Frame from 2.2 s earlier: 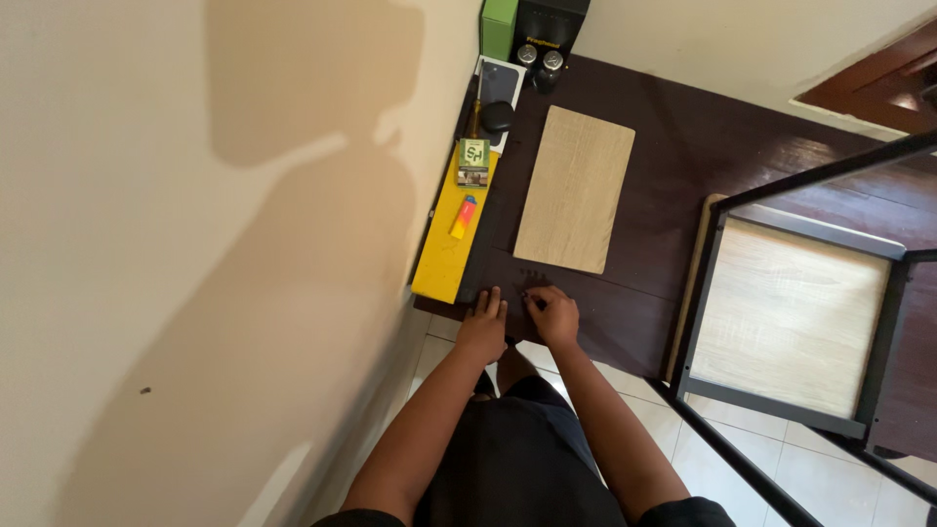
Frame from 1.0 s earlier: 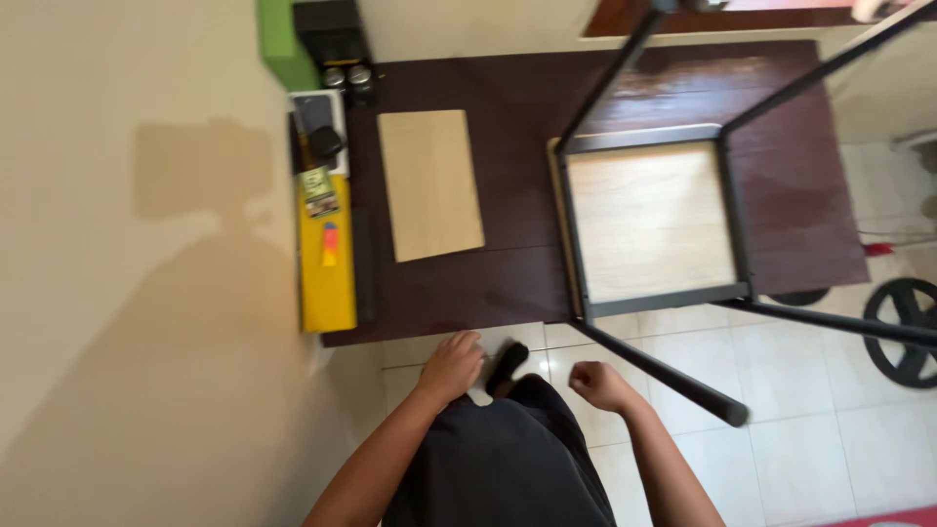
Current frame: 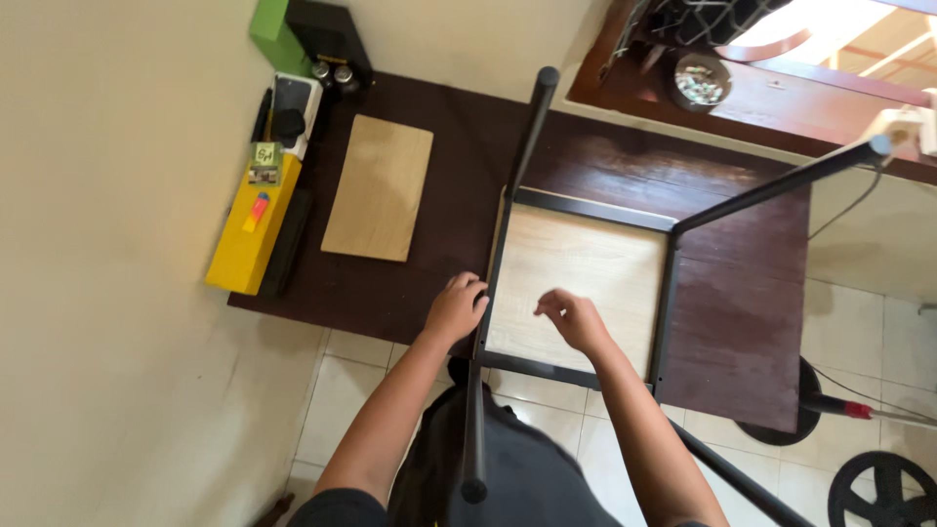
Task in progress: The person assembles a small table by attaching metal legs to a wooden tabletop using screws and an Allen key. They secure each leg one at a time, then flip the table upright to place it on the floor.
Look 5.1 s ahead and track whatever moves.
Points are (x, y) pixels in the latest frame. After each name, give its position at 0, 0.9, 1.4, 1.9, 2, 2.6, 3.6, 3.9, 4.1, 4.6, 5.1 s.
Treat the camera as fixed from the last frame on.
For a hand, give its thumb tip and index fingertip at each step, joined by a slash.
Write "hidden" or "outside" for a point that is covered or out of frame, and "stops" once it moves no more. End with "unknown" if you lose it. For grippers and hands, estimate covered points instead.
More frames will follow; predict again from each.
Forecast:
small metal Allen key: (540, 309) (524, 242) (513, 217) (512, 212) (512, 213) (508, 214) (511, 214) (511, 213) hidden hidden hidden
left hand: (486, 299)/(485, 287) (501, 270)/(494, 257) (502, 257)/(486, 216) (505, 265)/(502, 222) (505, 266)/(502, 223) (506, 265)/(502, 221) (505, 265)/(503, 222) (506, 262)/(504, 220) (510, 228)/(505, 215) (511, 226)/(506, 225) (504, 228)/(499, 231)
right hand: (541, 305)/(540, 302) (522, 246)/(520, 241) (513, 220)/(511, 213) (512, 213)/(512, 209) (512, 215)/(512, 211) (509, 217)/(514, 217) (515, 219)/(510, 211) (517, 219)/(511, 210) (524, 227)/(513, 213) (524, 233)/(522, 227) (524, 228)/(534, 213)

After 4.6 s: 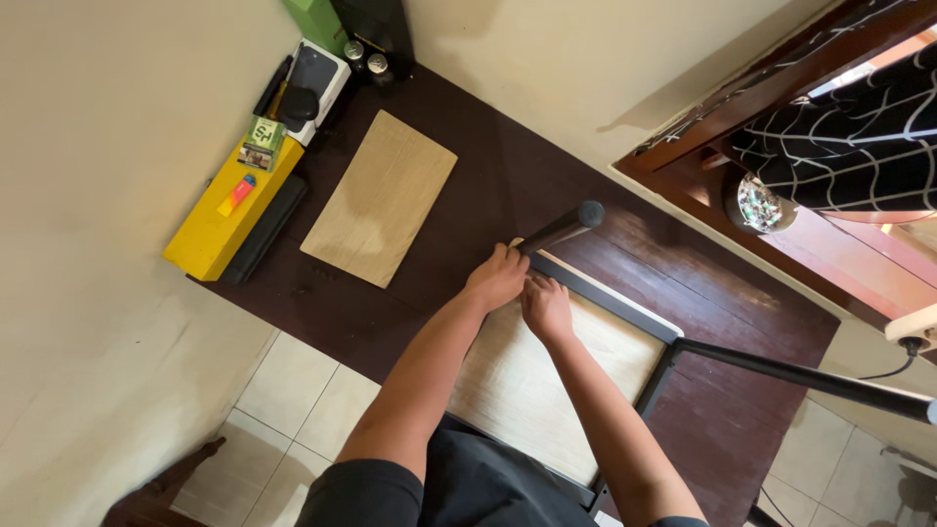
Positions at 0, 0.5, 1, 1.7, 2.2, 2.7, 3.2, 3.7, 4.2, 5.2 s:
small metal Allen key: hidden hidden (527, 274) (521, 264) (523, 273) (512, 286) (513, 284) (511, 281) (510, 282) (525, 266)
left hand: (513, 277)/(508, 272) (506, 274)/(500, 274) (511, 274)/(505, 276) (510, 274)/(510, 280) (512, 283)/(510, 278) (492, 278)/(501, 272) (496, 281)/(506, 273) (495, 283)/(508, 271) (499, 279)/(510, 271) (512, 267)/(507, 272)
right hand: (524, 292)/(524, 284) (525, 289)/(540, 278) (530, 284)/(534, 274) (531, 261)/(546, 264) (532, 291)/(532, 282) (513, 290)/(514, 292) (513, 289)/(514, 288) (514, 288)/(512, 289) (511, 287)/(514, 288) (532, 269)/(533, 263)

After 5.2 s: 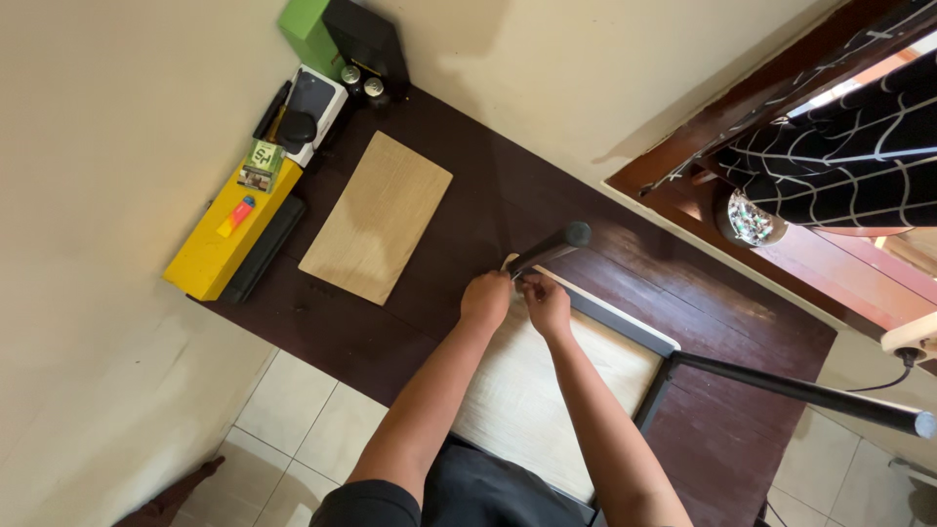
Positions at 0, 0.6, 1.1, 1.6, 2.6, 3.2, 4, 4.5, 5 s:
right hand: (527, 284)/(527, 278) (511, 291)/(510, 284) (522, 295)/(508, 281) (518, 297)/(506, 282) (510, 298)/(509, 286) stops

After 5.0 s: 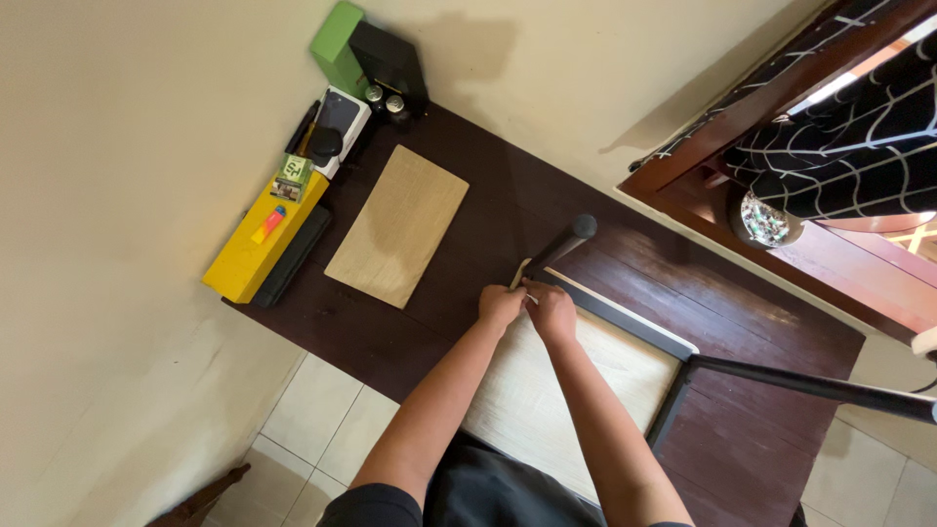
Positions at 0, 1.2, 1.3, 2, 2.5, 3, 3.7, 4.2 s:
left hand: (524, 290)/(523, 302) (520, 282)/(510, 291) (520, 280)/(514, 293) (514, 285)/(514, 283) (527, 279)/(527, 292) (519, 289)/(520, 290) (518, 288)/(510, 294) (515, 286)/(512, 289)

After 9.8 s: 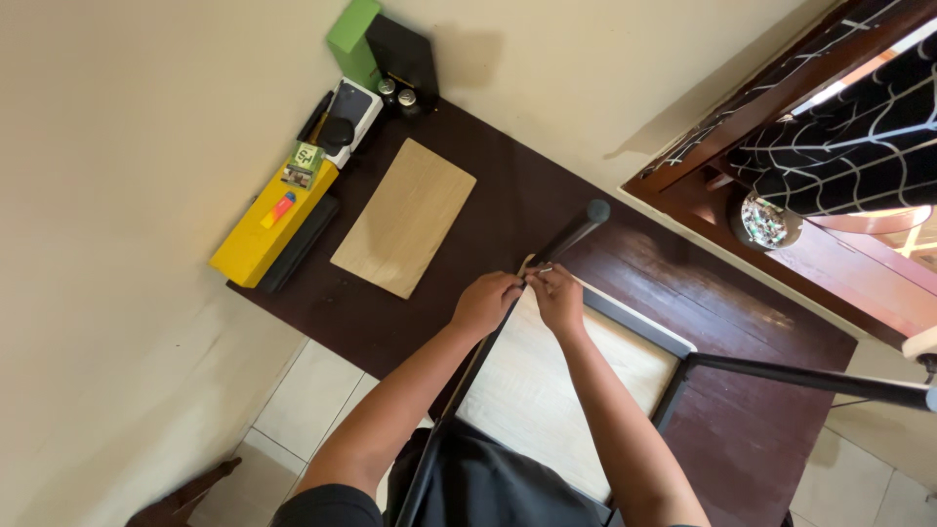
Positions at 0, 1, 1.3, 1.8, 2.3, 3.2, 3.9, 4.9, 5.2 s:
small metal Allen key: (543, 269) (521, 367) (515, 475) outside outside (255, 386) (305, 331) (335, 310) (336, 310)
small black screw: (521, 283) (440, 381) (388, 458) outside (295, 526) (247, 380) (300, 326) hidden hidden
left hand: (522, 288)/(521, 281) (445, 386)/(444, 376) (393, 463)/(393, 451) outside outside/(301, 517) (243, 384)/(251, 378) (293, 319)/(311, 317) (299, 346)/(314, 310) (301, 342)/(317, 311)
right hand: (531, 277)/(531, 276) (504, 380)/(510, 357) (499, 484)/(512, 448) outside outside (248, 388)/(253, 381) (301, 333)/(310, 328) (333, 312)/(341, 306) (333, 313)/(341, 306)

